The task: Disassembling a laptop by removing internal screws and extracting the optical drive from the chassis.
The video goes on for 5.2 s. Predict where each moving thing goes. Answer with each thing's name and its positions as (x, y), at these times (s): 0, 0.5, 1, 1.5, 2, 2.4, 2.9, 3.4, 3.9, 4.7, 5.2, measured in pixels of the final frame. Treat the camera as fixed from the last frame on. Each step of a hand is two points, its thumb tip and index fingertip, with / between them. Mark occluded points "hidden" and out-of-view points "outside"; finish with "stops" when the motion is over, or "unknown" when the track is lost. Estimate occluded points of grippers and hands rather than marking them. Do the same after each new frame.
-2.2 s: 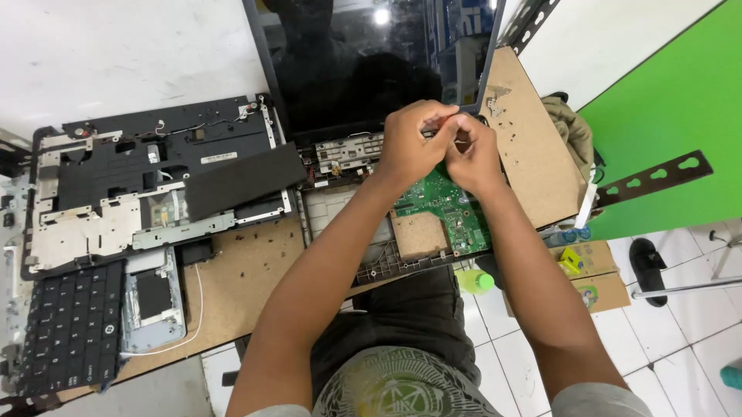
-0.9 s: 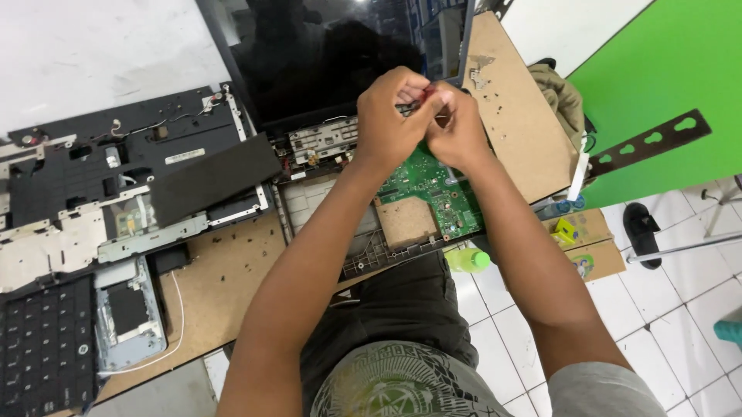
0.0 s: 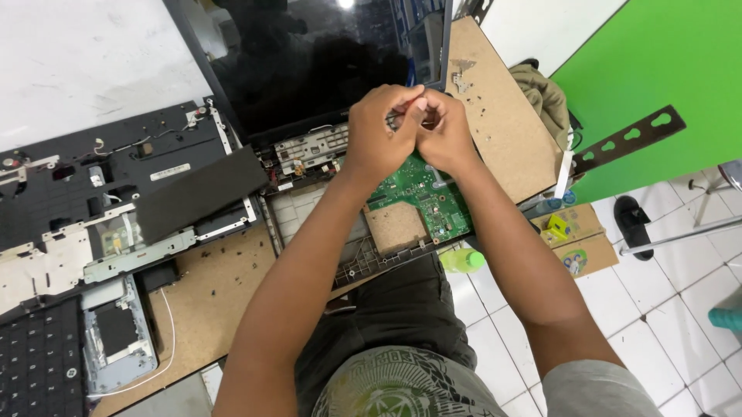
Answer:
left hand: (424, 101)/(425, 92) (422, 100)/(421, 90) (422, 100)/(419, 89) (421, 100)/(419, 95) (422, 100)/(423, 92) (416, 99)/(420, 89) (416, 97)/(418, 83) (417, 100)/(412, 94) (419, 98)/(416, 90) (418, 98)/(410, 99) (418, 96)/(419, 93)
right hand: (400, 105)/(401, 116) (394, 115)/(403, 120) (405, 108)/(414, 125) (406, 108)/(415, 126) (407, 106)/(413, 123) (406, 114)/(409, 119) (409, 115)/(411, 119) stops

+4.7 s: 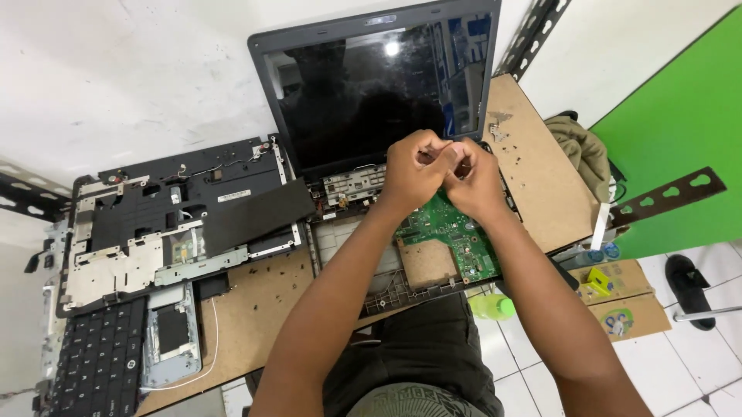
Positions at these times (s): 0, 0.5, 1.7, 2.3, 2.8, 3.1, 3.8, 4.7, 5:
left hand: (456, 148)/(449, 148) (457, 147)/(457, 144) (451, 155)/(449, 128) (448, 163)/(457, 131) stops
right hand: (442, 166)/(450, 169) (445, 159)/(452, 170) (444, 157)/(445, 170) (445, 162)/(447, 162) (442, 161)/(445, 162) (440, 162)/(444, 159) (441, 162)/(445, 161) (442, 158)/(439, 154) (443, 164)/(447, 164)

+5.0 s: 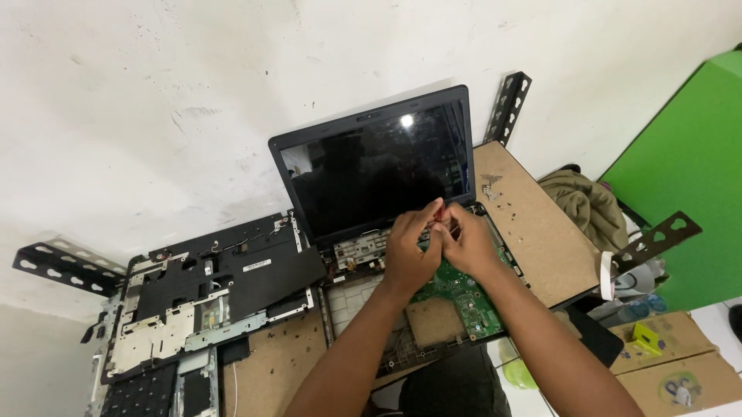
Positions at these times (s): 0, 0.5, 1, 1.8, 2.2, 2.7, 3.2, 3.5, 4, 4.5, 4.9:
red-handled screwdriver: (439, 214) (441, 212) (477, 194) (476, 196) (470, 197) (469, 200) (466, 199) (455, 208) (417, 239) (410, 241) (411, 239)
left hand: (435, 224)/(439, 197) (434, 223)/(436, 196) (440, 240)/(442, 231) (436, 303)/(449, 233) (434, 304)/(449, 234) (437, 307)/(444, 239) (384, 297)/(387, 262) (367, 346)/(366, 330) (363, 344)/(361, 334) stops
right hand: (437, 226)/(441, 226) (435, 224)/(443, 223) (469, 201)/(471, 207) (468, 202)/(471, 213) (463, 205)/(468, 215) (461, 208)/(469, 217) (459, 210)/(464, 212) (451, 216)/(449, 209) (415, 260)/(416, 252) stops

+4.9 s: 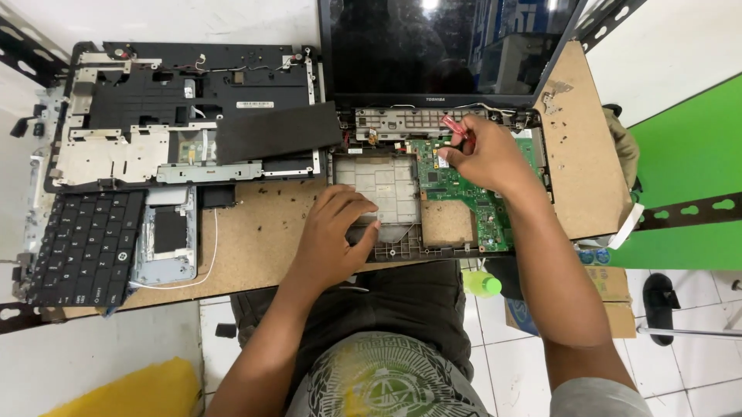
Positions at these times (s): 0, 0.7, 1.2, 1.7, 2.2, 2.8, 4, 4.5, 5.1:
red-handled screwdriver: (454, 127) (460, 125) (456, 129) (455, 134) (453, 137) (455, 135) (450, 149) stops
right hand: (447, 156)/(456, 149) (443, 156)/(457, 146) (440, 162)/(456, 151) (445, 159)/(457, 152) (448, 159)/(457, 152) (452, 162)/(455, 152) (450, 161)/(444, 157) (447, 161)/(451, 165) (444, 163)/(444, 164)

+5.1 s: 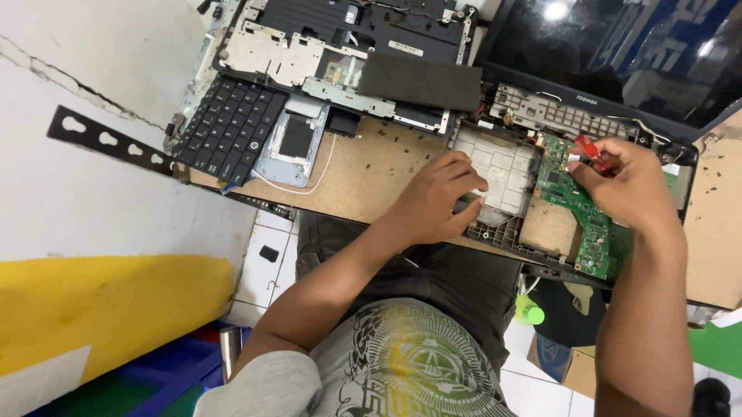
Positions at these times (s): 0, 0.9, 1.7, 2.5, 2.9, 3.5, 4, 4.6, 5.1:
red-handled screwdriver: (591, 152) (375, 92) hidden hidden hidden (405, 57) (427, 120) (468, 151) outside
black laptop keyboard: (228, 130) (225, 115) (222, 66) (233, 75) (235, 77) (259, 90) (240, 114) (232, 135) (232, 135)
laptop palmrest cover with metal plates: (348, 49) (342, 50) hidden hidden hidden (342, 31) (351, 32) (344, 38) (344, 38)
left hand: (483, 200)/(485, 192) (284, 135)/(259, 106) (242, 88)/(188, 58) (221, 91)/(184, 100) (228, 93)/(193, 106) (272, 136)/(235, 102) (273, 141)/(231, 100) (341, 153)/(327, 113) (387, 160)/(386, 139)
right hand: (572, 165)/(572, 167) (388, 132)/(396, 102) (428, 36)/(433, 43) unknown

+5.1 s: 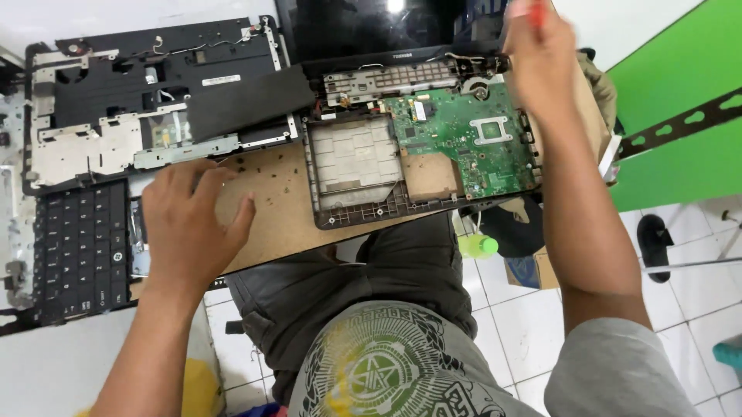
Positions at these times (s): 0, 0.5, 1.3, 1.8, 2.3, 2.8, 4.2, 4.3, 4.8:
red-handled screwdriver: (537, 16) (595, 16) (560, 10) outside outside hidden hidden hidden (648, 5)
open laptop with exposed motherboard: (408, 123) (408, 123) (408, 123) (408, 123) (408, 119) (409, 119) (449, 108) (436, 126) (428, 157)
left hand: (246, 195)/(232, 178) (278, 194)/(270, 191) (288, 196)/(285, 194) (274, 192)/(272, 192) (334, 207)/(308, 187) (369, 216)/(346, 187) (377, 228)/(291, 201) (385, 228)/(320, 197) (369, 244)/(343, 219)
right hand: (517, 13)/(513, 49) (565, 28)/(562, 24) (544, 20)/(543, 24) (552, 12)/(555, 3) outside outside outside outside outside/(619, 13)

